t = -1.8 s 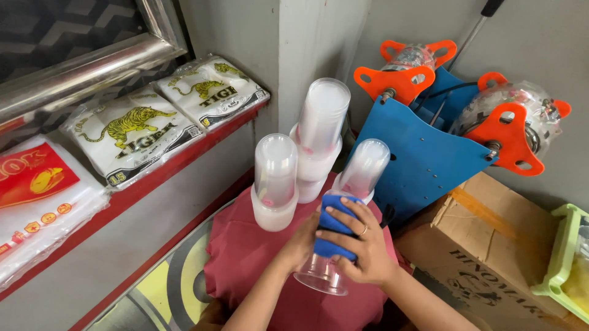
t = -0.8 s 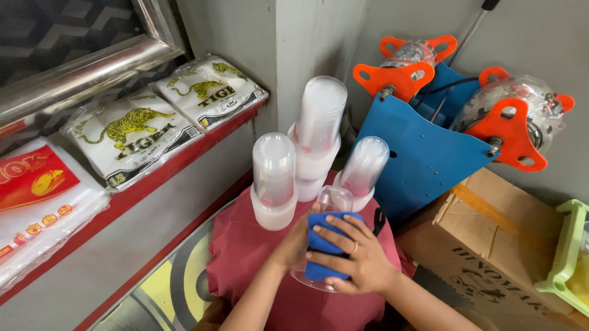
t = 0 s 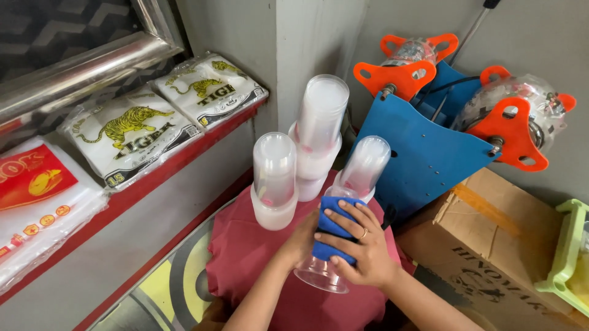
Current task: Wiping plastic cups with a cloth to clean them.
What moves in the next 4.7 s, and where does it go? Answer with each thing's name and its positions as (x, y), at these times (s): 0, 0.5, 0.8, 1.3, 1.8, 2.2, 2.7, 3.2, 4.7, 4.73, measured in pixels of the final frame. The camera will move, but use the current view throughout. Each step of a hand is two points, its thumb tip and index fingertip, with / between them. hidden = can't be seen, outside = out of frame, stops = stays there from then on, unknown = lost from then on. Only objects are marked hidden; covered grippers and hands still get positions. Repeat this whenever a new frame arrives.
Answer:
clear plastic cup: (329, 246) (330, 237) (333, 250) (323, 233) (330, 241) (327, 237) (330, 251) (326, 232) (332, 254) (333, 254)
blue cloth: (339, 229) (337, 242) (349, 207) (325, 254) (335, 234) (332, 244) (346, 210) (331, 255) (348, 217) (352, 212)
left hand: (325, 207)/(342, 216) (320, 205)/(336, 214) (333, 212)/(343, 209) (317, 200)/(326, 223) (333, 212)/(345, 216) (330, 216)/(339, 219) (327, 203)/(345, 205) (316, 198)/(346, 210) (326, 205)/(353, 200) (327, 205)/(354, 200)
right hand: (331, 256)/(316, 238) (332, 274)/(314, 255) (347, 227)/(334, 209) (313, 285)/(297, 268) (323, 260)/(309, 243) (322, 273)/(307, 253) (342, 231)/(328, 211) (322, 289)/(304, 270) (342, 243)/(330, 222) (345, 237)/(334, 216)

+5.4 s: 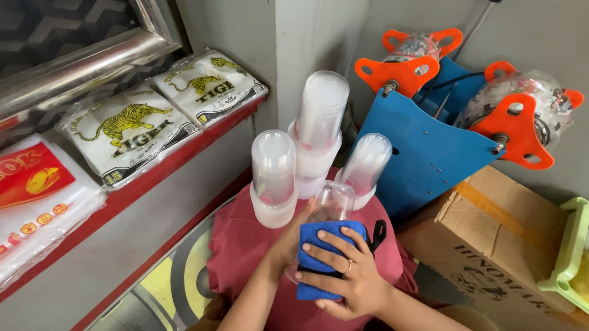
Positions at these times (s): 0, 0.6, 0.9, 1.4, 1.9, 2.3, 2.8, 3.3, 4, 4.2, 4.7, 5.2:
clear plastic cup: (325, 230) (331, 235) (327, 234) (335, 238) (333, 233) (332, 236) (324, 223) (330, 231) (324, 230) stops
blue cloth: (329, 258) (356, 221) (339, 218) (363, 219) (350, 207) (361, 221) (336, 216) (355, 227) (339, 215) (342, 217) (333, 250) (341, 252)
left hand: (311, 195)/(340, 207) (325, 207)/(337, 188) (328, 207)/(333, 186) (336, 211)/(337, 182) (331, 207)/(327, 181) (330, 205)/(335, 184) (309, 200)/(327, 185) (312, 200)/(326, 189) (305, 195)/(328, 189) (305, 192)/(329, 191) (304, 194)/(343, 206) (299, 193)/(335, 200)
right hand: (317, 298)/(298, 275) (359, 212)/(366, 176) (328, 237)/(336, 198) (370, 195)/(364, 166) (343, 215)/(351, 179) (364, 197)/(362, 167) (323, 237)/(336, 198) (349, 215)/(356, 178) (330, 236)/(342, 192) (336, 233)/(345, 191) (323, 293)/(299, 276) (341, 294)/(321, 276)

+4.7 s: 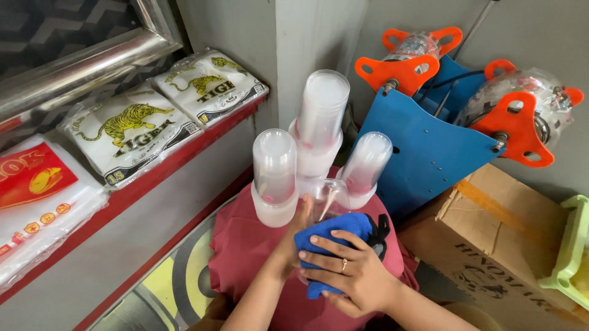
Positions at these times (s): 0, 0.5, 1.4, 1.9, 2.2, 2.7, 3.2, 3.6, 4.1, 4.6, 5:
clear plastic cup: (324, 226) (324, 230) (323, 228) (331, 241) (330, 238) (335, 240) (336, 236) (330, 241) (333, 238) (336, 244) (325, 237)
blue cloth: (334, 248) (342, 250) (339, 245) (356, 224) (352, 215) (359, 220) (345, 210) (360, 224) (355, 213) (364, 226) (342, 233)
left hand: (304, 192)/(343, 205) (300, 192)/(336, 199) (298, 194)/(333, 198) (313, 204)/(344, 199) (317, 207)/(337, 202) (325, 213)/(344, 202) (333, 214)/(338, 197) (322, 206)/(341, 205) (333, 213)/(339, 191) (331, 211)/(343, 195) (318, 203)/(332, 190)
right hand: (325, 291)/(301, 274) (342, 292)/(322, 275) (342, 284)/(322, 265) (356, 241)/(367, 190) (350, 231)/(365, 182) (359, 208)/(364, 169) (337, 218)/(341, 181) (363, 190)/(347, 168) (347, 216)/(364, 176) (360, 200)/(357, 170) (316, 247)/(320, 209)

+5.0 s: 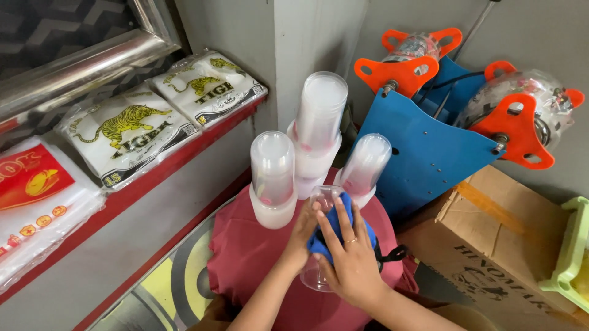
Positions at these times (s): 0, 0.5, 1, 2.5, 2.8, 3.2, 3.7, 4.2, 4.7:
clear plastic cup: (324, 239) (328, 247) (327, 238) (331, 251) (321, 243) (337, 252) (333, 245) (335, 249) (331, 246)
blue cloth: (341, 234) (338, 220) (338, 254) (352, 228) (336, 239) (358, 226) (342, 220) (366, 223) (342, 214)
left hand: (317, 205)/(331, 191) (320, 206)/(333, 194) (310, 201)/(326, 200) (317, 212)/(339, 204) (311, 208)/(326, 196) (333, 218)/(344, 204) (332, 217)/(335, 195) (339, 218)/(344, 198) (328, 209)/(335, 192)
right hand: (315, 249)/(319, 210) (325, 242)/(327, 203) (312, 300)/(298, 279) (345, 238)/(347, 190) (310, 269)/(302, 229) (353, 210)/(352, 173) (328, 229)/(346, 186) (372, 191)/(354, 166) (332, 229)/(343, 188)

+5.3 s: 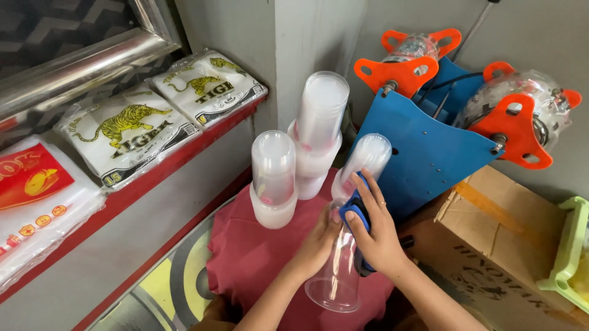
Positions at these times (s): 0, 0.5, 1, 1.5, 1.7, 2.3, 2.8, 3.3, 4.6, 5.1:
clear plastic cup: (337, 257) (322, 235) (327, 248) (322, 241) (329, 250) (318, 240) (330, 253) (325, 243) (319, 238) (335, 247)
blue cloth: (357, 219) (339, 247) (341, 230) (343, 238) (348, 227) (333, 242) (339, 229) (335, 228) (351, 273) (358, 229)
left hand: (337, 212)/(346, 202) (313, 202)/(313, 190) (322, 202)/(336, 192) (316, 205)/(315, 194) (328, 211)/(332, 193) (312, 201)/(321, 189) (321, 207)/(338, 199) (310, 200)/(329, 197) (301, 199)/(304, 188) (321, 214)/(323, 190)
right hand: (345, 214)/(352, 175) (304, 288)/(297, 241) (318, 259)/(319, 211) (314, 270)/(300, 233) (323, 248)/(321, 208) (308, 268)/(322, 239) (320, 257)/(346, 237) (332, 253)/(330, 227) (353, 287)/(348, 281) (357, 228)/(350, 217)

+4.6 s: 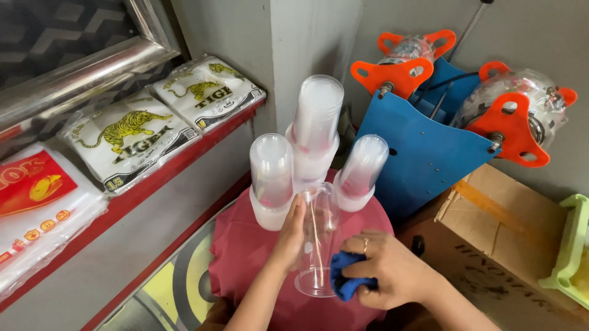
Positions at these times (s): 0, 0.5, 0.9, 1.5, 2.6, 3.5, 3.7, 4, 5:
clear plastic cup: (318, 240) (335, 248) (325, 240) (330, 245) (333, 250) (333, 262) (333, 253) (328, 249) (328, 243)
blue cloth: (350, 274) (356, 230) (342, 231) (349, 224) (367, 232) (368, 235) (367, 230) (352, 218) (328, 278)
left hand: (300, 201)/(303, 191) (320, 215)/(321, 192) (319, 213)/(318, 189) (319, 225)/(328, 195) (321, 234)/(334, 198) (330, 232)/(340, 206) (334, 228)/(325, 203) (319, 213)/(335, 199) (321, 211)/(332, 202)
right hand: (351, 288)/(347, 282) (355, 229)/(349, 218) (341, 234)/(340, 219) (347, 223)/(345, 207) (371, 197)/(357, 187) (368, 200)/(353, 194) (366, 204)/(358, 201) (347, 230)/(349, 212) (312, 305)/(306, 286)

